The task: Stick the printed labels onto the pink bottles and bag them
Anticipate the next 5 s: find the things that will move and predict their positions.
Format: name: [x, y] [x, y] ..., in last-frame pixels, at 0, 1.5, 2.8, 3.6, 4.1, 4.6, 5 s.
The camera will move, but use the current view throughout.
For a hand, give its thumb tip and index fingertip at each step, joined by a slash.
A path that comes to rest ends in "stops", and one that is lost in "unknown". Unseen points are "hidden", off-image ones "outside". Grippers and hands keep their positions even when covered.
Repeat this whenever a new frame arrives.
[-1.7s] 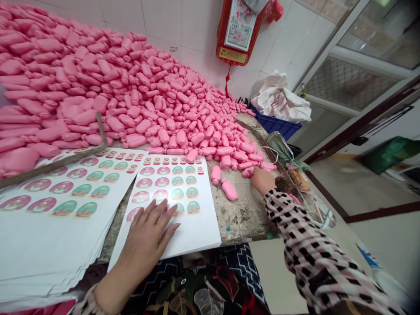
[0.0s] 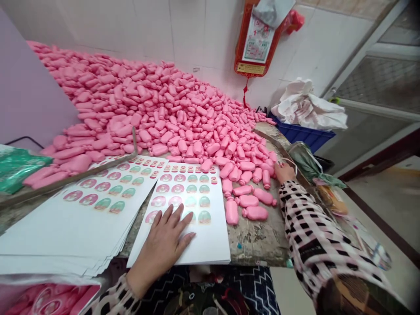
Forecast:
partly used label sheet: [184, 210] [183, 218] [160, 231] [97, 201] [90, 205] [81, 210] [81, 210]
left hand: [190, 235]/[192, 214] [127, 307]/[143, 280] [115, 262]/[124, 237] [63, 235]/[70, 224] unknown
right hand: [276, 163]/[278, 164] [215, 256]/[211, 250] [207, 173]/[206, 168] [216, 176]/[211, 167] [228, 182]/[230, 180] [222, 176]/[227, 171] [199, 195]/[202, 187]

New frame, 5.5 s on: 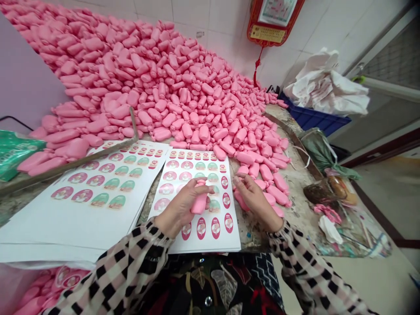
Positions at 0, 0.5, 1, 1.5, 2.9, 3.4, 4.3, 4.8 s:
pink bottle: [199, 199] [200, 190] [201, 182] [202, 174] stops
left hand: [214, 186]/[208, 180] [220, 198]/[225, 189] [222, 201]/[220, 199] [219, 200]/[221, 199] [228, 204]/[229, 189] stops
right hand: [236, 180]/[233, 177] [237, 182]/[238, 180] [236, 189]/[240, 184] [237, 176]/[241, 174] [233, 179]/[232, 179] stops

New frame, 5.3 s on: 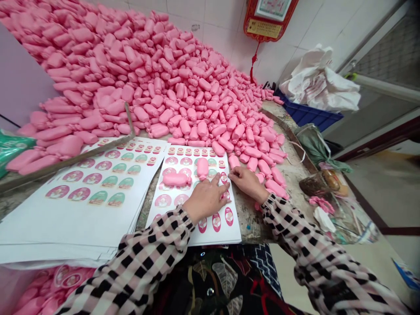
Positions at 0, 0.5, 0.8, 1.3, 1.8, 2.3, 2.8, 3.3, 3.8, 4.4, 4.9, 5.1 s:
pink bottle: hidden hidden hidden hidden [208, 203] [208, 205] [208, 206] [208, 206] [208, 208] [161, 250] hidden hidden
pink bottle: [176, 179] [176, 179] [176, 179] [176, 179] [176, 179] [176, 179] [176, 179] [176, 179] [176, 179] [176, 179] [174, 180] [177, 213]
oval pink label: [224, 177] [224, 177] [224, 178] [229, 176] [217, 197] [210, 206] [208, 204] [209, 205] [209, 207] [160, 248] hidden hidden
small thin metal pick: hidden [228, 176] [228, 175] [233, 174] [223, 195] [216, 204] [214, 204] [214, 205] [225, 201] hidden hidden hidden
left hand: [228, 200]/[229, 183] [230, 200]/[231, 183] [231, 201]/[231, 185] [228, 201]/[229, 185] [207, 178]/[216, 183] [205, 179]/[224, 185] [207, 179]/[226, 185] [203, 181]/[223, 188] [223, 218]/[218, 203] [167, 235]/[175, 224] [54, 284]/[62, 263] [134, 260]/[132, 225]
right hand: [229, 175]/[231, 178] [228, 174]/[232, 177] [228, 174]/[231, 176] [233, 172]/[237, 175] [225, 194]/[230, 197] [218, 204]/[223, 207] [216, 204]/[221, 206] [217, 203]/[221, 206] [225, 199]/[230, 198] [202, 214]/[205, 208] [190, 190]/[185, 181] [196, 216]/[188, 207]

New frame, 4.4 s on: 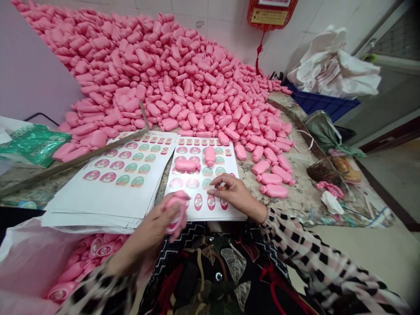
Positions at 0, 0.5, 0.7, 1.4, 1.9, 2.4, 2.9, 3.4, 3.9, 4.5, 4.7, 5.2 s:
pink bottle: [187, 164] [185, 165] [187, 190] [229, 193] [232, 196] [232, 196] [232, 197] [231, 196] [214, 191] stops
oval pink label: [233, 179] [233, 179] [233, 179] [233, 179] [233, 179] [233, 179] [233, 179] [239, 171] [218, 190] [215, 190] [216, 190] [217, 194]
small thin metal pick: hidden hidden hidden [240, 176] [239, 177] [238, 176] [237, 176] [243, 168] [223, 188] stops
left hand: [181, 202]/[186, 198] [98, 236]/[101, 224] [156, 219]/[153, 194] [231, 197]/[233, 188] [236, 202]/[238, 187] [237, 201]/[238, 187] [237, 204]/[240, 188] [238, 201]/[238, 185] [206, 166]/[225, 177] [205, 168]/[225, 177] [205, 168]/[225, 177] [209, 170]/[228, 180]
right hand: [210, 190]/[213, 186] [199, 173]/[194, 165] [205, 192]/[198, 185] [244, 176]/[242, 176] [242, 176]/[241, 177] [241, 176]/[240, 178] [237, 174]/[240, 179] [244, 168]/[249, 172] [224, 188]/[230, 191] [221, 189]/[228, 193] stops

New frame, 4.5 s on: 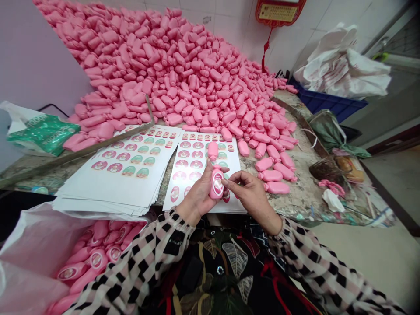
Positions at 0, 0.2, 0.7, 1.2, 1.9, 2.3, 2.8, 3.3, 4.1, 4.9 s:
pink bottle: [217, 184] [217, 184] [218, 185] [219, 186] [218, 211] hidden hidden hidden hidden hidden
pink bottle: [278, 187] [278, 187] [278, 187] [278, 187] [278, 187] [274, 187] [246, 196] [222, 204] [234, 211] [232, 213]
oval pink label: [218, 182] [218, 182] [219, 186] [220, 186] [220, 210] hidden hidden hidden hidden hidden
small thin metal pick: [223, 181] [223, 181] [224, 183] [230, 184] hidden hidden hidden [248, 191] [243, 188] [242, 188]
left hand: [209, 160]/[227, 170] [209, 160]/[228, 170] [212, 163]/[230, 173] [230, 195]/[225, 183] [228, 205]/[228, 200] unknown
right hand: [224, 180]/[230, 185] [224, 181]/[229, 185] [226, 182]/[230, 187] [233, 183]/[235, 185] [223, 194]/[224, 190] [281, 195]/[275, 186] [249, 199]/[247, 187] [253, 192]/[248, 191] [247, 188]/[245, 189] [242, 188]/[246, 191]

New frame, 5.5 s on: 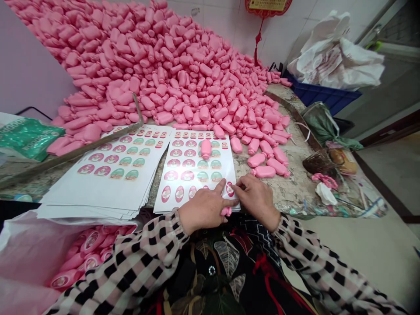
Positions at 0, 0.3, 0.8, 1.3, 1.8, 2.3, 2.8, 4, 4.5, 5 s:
pink bottle: [226, 212] [226, 212] [225, 214] [201, 202] [202, 201] [203, 202] [204, 202] [200, 225] hidden hidden
oval pink label: [230, 188] [230, 189] [237, 179] [217, 190] [209, 194] [208, 195] [209, 196] [202, 218] hidden hidden
small thin metal pick: [234, 186] [234, 187] [242, 178] [220, 190] [213, 194] [213, 195] [214, 195] hidden [228, 193] hidden
left hand: [228, 219]/[239, 201] [227, 219]/[237, 204] [225, 217]/[238, 203] [199, 173]/[211, 181] [196, 173]/[213, 181] [199, 174]/[213, 180] [199, 175]/[216, 181] [217, 222]/[220, 230] unknown
right hand: [234, 184]/[238, 189] [234, 186]/[238, 191] [242, 178]/[246, 181] [220, 190]/[228, 190] [213, 194]/[219, 194] [212, 195]/[219, 196] [214, 195]/[219, 196] [207, 203]/[207, 203] [226, 194]/[226, 194] [199, 156]/[203, 150]

